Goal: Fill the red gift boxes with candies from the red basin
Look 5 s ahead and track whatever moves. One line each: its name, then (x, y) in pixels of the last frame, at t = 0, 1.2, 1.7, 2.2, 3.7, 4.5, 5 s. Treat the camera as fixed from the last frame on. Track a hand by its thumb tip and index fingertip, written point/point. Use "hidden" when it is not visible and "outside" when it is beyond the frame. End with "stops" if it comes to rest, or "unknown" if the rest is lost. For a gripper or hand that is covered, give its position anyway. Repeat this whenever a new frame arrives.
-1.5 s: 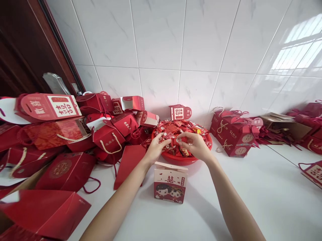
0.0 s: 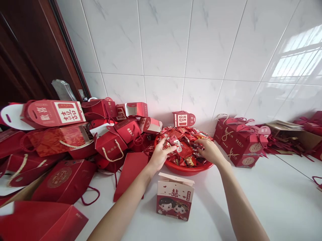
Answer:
right hand: (200, 149)/(192, 145) (195, 144)/(191, 143) (199, 146)/(196, 145) (194, 150)/(191, 147) (178, 148)/(177, 136) (187, 146)/(189, 140) (184, 144)/(188, 144)

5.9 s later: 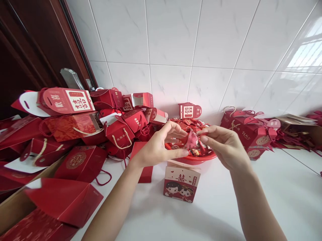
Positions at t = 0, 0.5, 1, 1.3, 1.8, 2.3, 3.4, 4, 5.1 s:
gift box with cartoon wedding couple: (182, 182) (182, 182) (182, 182) (182, 182) (182, 182) (182, 182) (186, 177) hidden (179, 175)
dark red candy packet: (203, 145) (213, 152) (191, 157) (188, 158) (186, 163) hidden hidden hidden hidden
left hand: (187, 155)/(183, 139) (186, 163)/(179, 167) (181, 176)/(182, 166) (181, 178)/(184, 160) (181, 179)/(184, 164) (181, 176)/(188, 164) (177, 178)/(189, 188) unknown
right hand: (203, 137)/(201, 135) (208, 144)/(205, 141) (192, 151)/(189, 151) (192, 152)/(187, 153) (189, 154)/(183, 157) (208, 140)/(206, 138) (196, 141)/(190, 142) (184, 145)/(182, 147) (183, 146)/(182, 146)

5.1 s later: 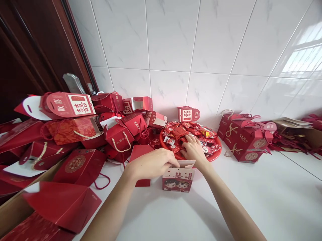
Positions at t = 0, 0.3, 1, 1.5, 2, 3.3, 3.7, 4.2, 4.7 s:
gift box with cartoon wedding couple: (178, 177) (178, 176) (178, 176) (180, 176) (179, 160) (189, 163) (216, 146) (241, 159) (256, 166)
left hand: (175, 164)/(179, 176) (174, 166)/(181, 167) (176, 168)/(181, 158) (170, 160)/(185, 145) (172, 135)/(172, 123) (177, 140)/(180, 137) (176, 136)/(176, 126) (141, 120)/(142, 117) (127, 118)/(126, 115)
right hand: (182, 149)/(181, 149) (184, 145)/(181, 148) (183, 150)/(181, 149) (192, 159)/(190, 161) (194, 144)/(195, 147) (202, 136)/(200, 141) (238, 130)/(237, 133) unknown

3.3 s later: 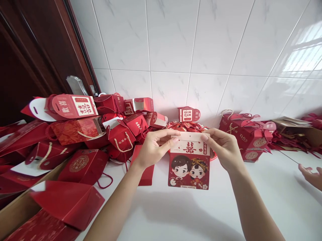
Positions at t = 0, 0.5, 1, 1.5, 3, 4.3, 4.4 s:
gift box with cartoon wedding couple: (190, 161) (215, 145) (241, 158) (255, 165) (258, 162) stops
small red gift box with rope handles: (121, 138) (121, 138) (121, 138) (121, 138) (115, 136) (195, 176) (196, 178)
left hand: (177, 140)/(181, 136) (176, 135)/(177, 125) (143, 120)/(143, 117) (129, 119)/(128, 115) (127, 126)/(120, 120) (195, 187)/(200, 191) (195, 192)/(202, 196)
right hand: (202, 135)/(200, 140) (236, 129)/(235, 132) unknown

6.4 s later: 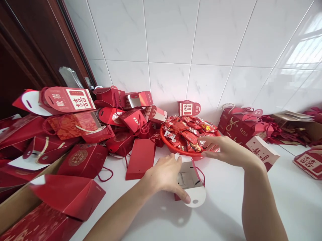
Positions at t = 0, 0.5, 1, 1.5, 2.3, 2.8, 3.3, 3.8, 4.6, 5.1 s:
handful of red and white wrapped candies: hidden hidden hidden (183, 135) (179, 138) (174, 141) (176, 141) (176, 141) (178, 138) (175, 140)
red candy packet with white print: hidden hidden hidden hidden hidden hidden hidden (206, 141) (186, 136) (186, 136)
left hand: (191, 206)/(181, 166) (187, 167)/(187, 158) (188, 146)/(189, 136) (187, 139)/(187, 141) (179, 140)/(176, 143) (177, 139)/(177, 142) (181, 137)/(177, 142) (181, 137)/(177, 141) (187, 135)/(182, 141) (176, 133)/(181, 132)
right hand: (202, 152)/(195, 142) (209, 145)/(202, 136) (205, 141)/(204, 142) (206, 135)/(203, 132) (200, 136)/(199, 132) (213, 130)/(210, 127) (217, 139)/(213, 138) (211, 141)/(210, 143) (186, 128)/(189, 131) (189, 128)/(191, 130)

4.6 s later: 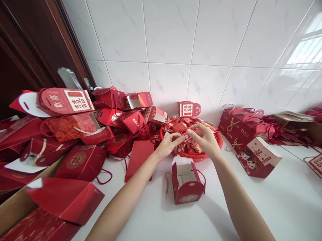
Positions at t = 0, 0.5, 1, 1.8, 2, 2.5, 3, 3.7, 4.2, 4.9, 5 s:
handful of red and white wrapped candies: (179, 140) (175, 142) (179, 138) (178, 138) (177, 137) (174, 135) (174, 136) (172, 136) (172, 136) (166, 136) (165, 136)
small red wrapped candy: hidden hidden hidden hidden hidden hidden hidden hidden (181, 141) (187, 162) (185, 173)
left hand: (188, 136)/(183, 143) (176, 135)/(181, 133) (180, 132)/(183, 127) (186, 137)/(186, 134) (184, 134)/(183, 132) (178, 131)/(177, 129) (178, 131)/(177, 129) (173, 130)/(173, 130) (173, 131)/(173, 129) (169, 130)/(168, 130) (167, 129)/(167, 129)
right hand: (186, 130)/(190, 133) (190, 130)/(192, 132) (188, 132)/(189, 133) (196, 128)/(197, 129) (202, 127)/(203, 128) (185, 148)/(191, 135) (196, 132)/(197, 139) (188, 142)/(185, 139) (180, 146)/(178, 139) (186, 155)/(187, 161) (184, 157)/(186, 163)

